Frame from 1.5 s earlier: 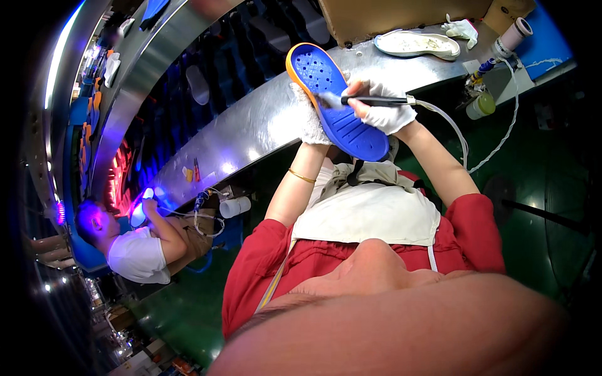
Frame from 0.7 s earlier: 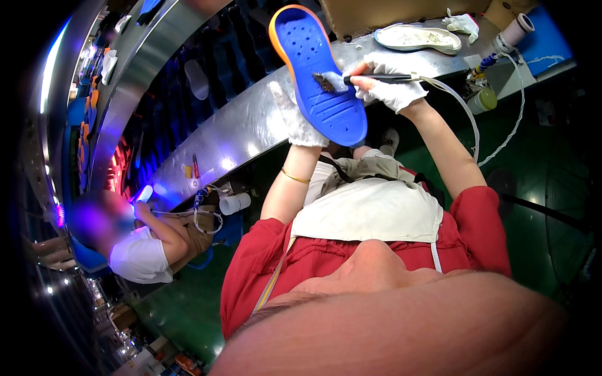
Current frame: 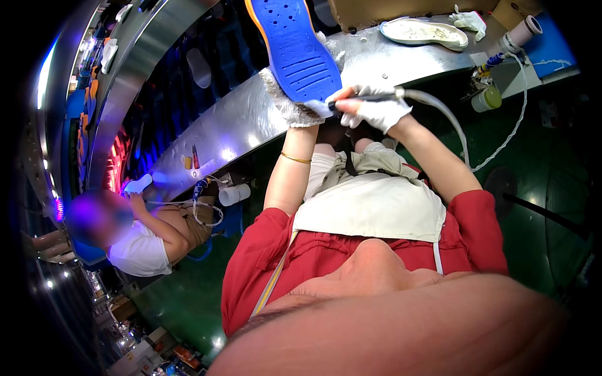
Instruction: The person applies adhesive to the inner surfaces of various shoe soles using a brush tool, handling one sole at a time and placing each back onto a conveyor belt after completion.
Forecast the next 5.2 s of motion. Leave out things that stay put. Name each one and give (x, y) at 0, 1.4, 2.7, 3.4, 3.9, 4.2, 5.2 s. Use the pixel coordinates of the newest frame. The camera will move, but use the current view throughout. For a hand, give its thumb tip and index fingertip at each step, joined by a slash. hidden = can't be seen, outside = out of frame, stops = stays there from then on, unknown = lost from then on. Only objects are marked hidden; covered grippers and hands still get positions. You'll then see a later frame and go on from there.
blue and orange shoe sole: (294, 45) (314, 41) (323, 39) (318, 56) (315, 67) (324, 67) (311, 67)
black glue brush with hose: (357, 102) (367, 85) (363, 72) (359, 54) (351, 84) (376, 35) (373, 36)
left hand: (263, 71)/(298, 38) (270, 40)/(308, 26) (286, 37)/(321, 32) (280, 65)/(319, 48) (279, 80)/(314, 62) (292, 85)/(330, 66) (273, 65)/(313, 52)
right hand: (341, 104)/(338, 100) (351, 93)/(352, 87) (349, 83)/(350, 81) (343, 57)/(344, 54) (347, 89)/(347, 80) (379, 37)/(375, 32) (355, 42)/(356, 39)

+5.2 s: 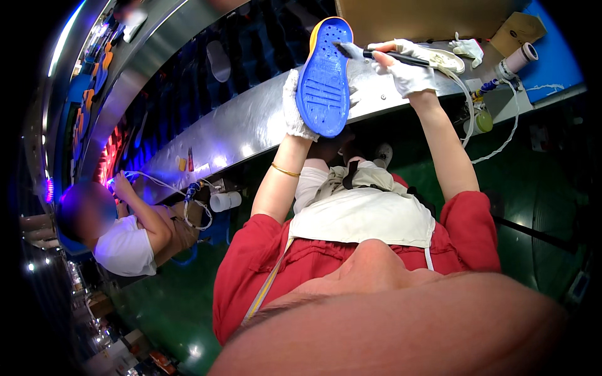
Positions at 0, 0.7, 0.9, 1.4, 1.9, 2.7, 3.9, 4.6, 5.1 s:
blue and orange shoe sole: (326, 78) outside hidden hidden hidden hidden hidden hidden hidden
blue and orange shoe sole: hidden hidden outside outside (200, 63) (343, 135) (337, 129) (277, 89) (273, 77)
black glue brush with hose: (386, 55) (436, 71) (438, 77) (398, 84) (399, 91) (355, 91) (368, 137) (354, 130) (361, 113)
left hand: (292, 72)/(330, 65) outside outside outside (93, 79)/(121, 76) (293, 103)/(330, 80) (306, 118)/(348, 119) (249, 105)/(294, 61) (236, 105)/(299, 54)
right hand: (370, 60)/(370, 57) (437, 73)/(439, 67) (435, 76)/(438, 71) (389, 90)/(397, 81) (386, 93)/(391, 84) (336, 91)/(341, 85) (359, 138)/(361, 132) (343, 132)/(339, 128) (351, 120)/(352, 115)

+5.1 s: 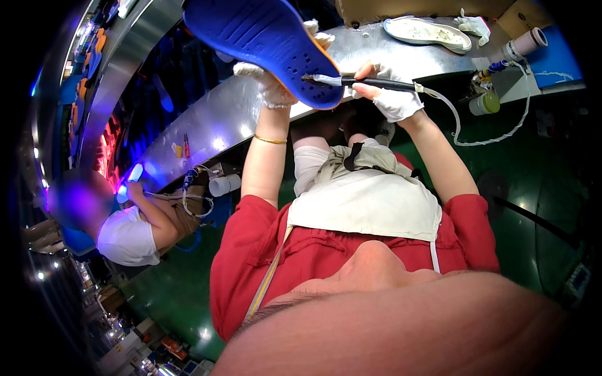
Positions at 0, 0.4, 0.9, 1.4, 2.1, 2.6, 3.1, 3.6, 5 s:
blue and orange shoe sole: (268, 45) (317, 40) (320, 50) (303, 46) (345, 95) (331, 89) (315, 81) (323, 63) (283, 40)
black glue brush with hose: (364, 83) (371, 90) (358, 74) (373, 65) (375, 60) (363, 98) (365, 108) (378, 83) (353, 102)
left hand: (229, 78)/(296, 22) (273, 47)/(323, 32) (308, 17)/(334, 25) (282, 20)/(311, 24) (307, 76)/(349, 69) (294, 72)/(330, 59) (272, 65)/(302, 48) (274, 77)/(314, 55) (237, 48)/(288, 20)
right hand: (353, 90)/(355, 85) (364, 103)/(361, 94) (354, 89)/(351, 81) (366, 76)/(366, 68) (356, 61)/(363, 55) (346, 97)/(346, 86) (350, 116)/(348, 107) (360, 89)/(360, 82) (342, 113)/(345, 106)

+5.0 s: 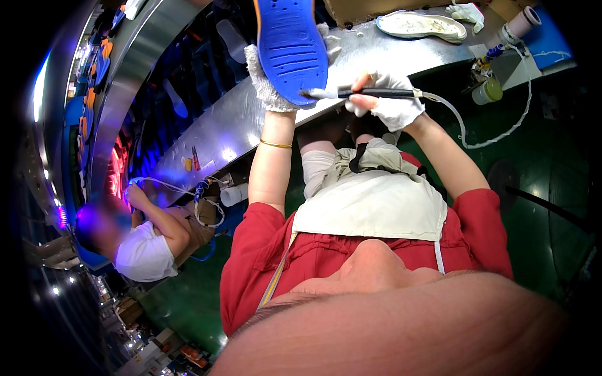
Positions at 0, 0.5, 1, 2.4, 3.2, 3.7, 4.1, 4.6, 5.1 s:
blue and orange shoe sole: (290, 39) (315, 38) (342, 49) (311, 55) outside hidden hidden hidden hidden
white shoe sole: hidden hidden hidden outside outside outside (113, 9) (53, 130) (285, 149)
black glue brush with hose: (362, 93) (359, 87) (359, 68) (352, 8) (377, 36) (431, 52) (385, 57) (389, 51) (377, 73)
left hand: (246, 50)/(292, 21) (264, 32)/(300, 26) (315, 29)/(335, 39) (267, 61)/(317, 46) (201, 10)/outside outside outside (66, 116)/(69, 89) (251, 101)/(298, 82)
right hand: (353, 104)/(355, 97) (354, 109)/(349, 99) (353, 83)/(347, 75) (337, 8)/(340, 5) (367, 44)/(368, 42) (405, 55)/(410, 49) (374, 65)/(376, 54) (375, 55)/(380, 44) (363, 78)/(369, 67)

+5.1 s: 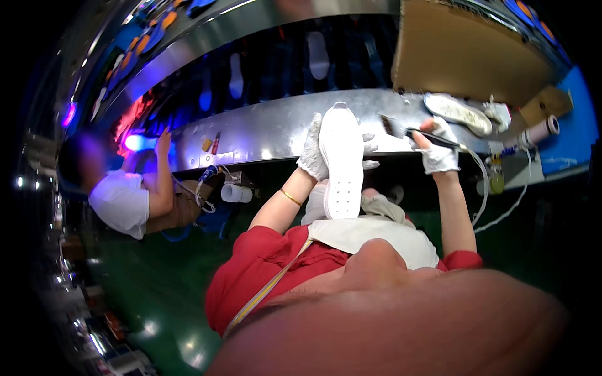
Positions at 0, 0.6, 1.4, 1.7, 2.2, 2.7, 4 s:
white shoe sole: (342, 162) (371, 150) (360, 160) (366, 144) (356, 107) (349, 100) (372, 81)
black glue brush with hose: (423, 135) (386, 134) (396, 161) (399, 161) (379, 155) (389, 142) (403, 139)
left hand: (320, 112)/(363, 116) (341, 119)/(368, 112) (332, 134)/(371, 137) (338, 130)/(371, 133) (309, 105)/(367, 97) (308, 99)/(371, 92) (340, 77)/(381, 77)
right hand: (411, 135)/(419, 129) (374, 130)/(381, 121) (385, 164)/(387, 160) (387, 163)/(387, 161) (374, 159)/(376, 154) (378, 143)/(379, 137) (393, 148)/(393, 141)

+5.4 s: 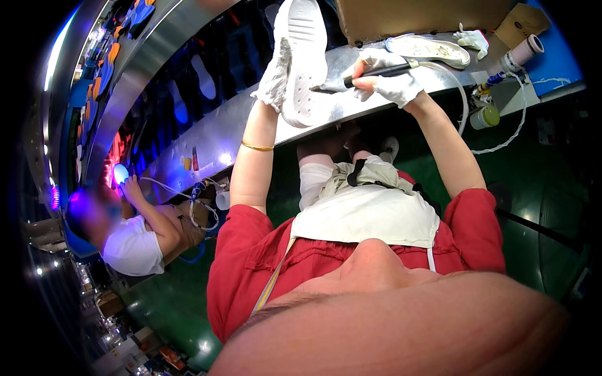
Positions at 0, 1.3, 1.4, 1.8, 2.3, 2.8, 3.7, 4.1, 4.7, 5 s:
white shoe sole: (303, 61) (335, 113) (334, 108) (317, 92) (308, 95) (296, 67) (297, 57) (300, 52) (335, 63) (337, 72)
black glue brush with hose: (364, 79) (368, 91) (362, 91) (350, 122) (361, 109) (358, 108) (353, 111) (357, 107) (360, 99) (360, 94)
left hand: (284, 43)/(311, 41) (293, 96)/(329, 80) (294, 94)/(327, 78) (283, 85)/(310, 63) (260, 89)/(297, 61) (259, 96)/(299, 52) (253, 71)/(295, 40) (256, 57)/(293, 41) (304, 46)/(327, 50) (322, 53)/(340, 60)
right hand: (353, 85)/(356, 82) (349, 94)/(349, 81) (348, 96)/(350, 84) (344, 122)/(342, 112) (348, 113)/(348, 106) (342, 114)/(344, 109) (341, 117)/(342, 111) (345, 119)/(347, 112) (348, 122)/(343, 113) (355, 111)/(350, 104)

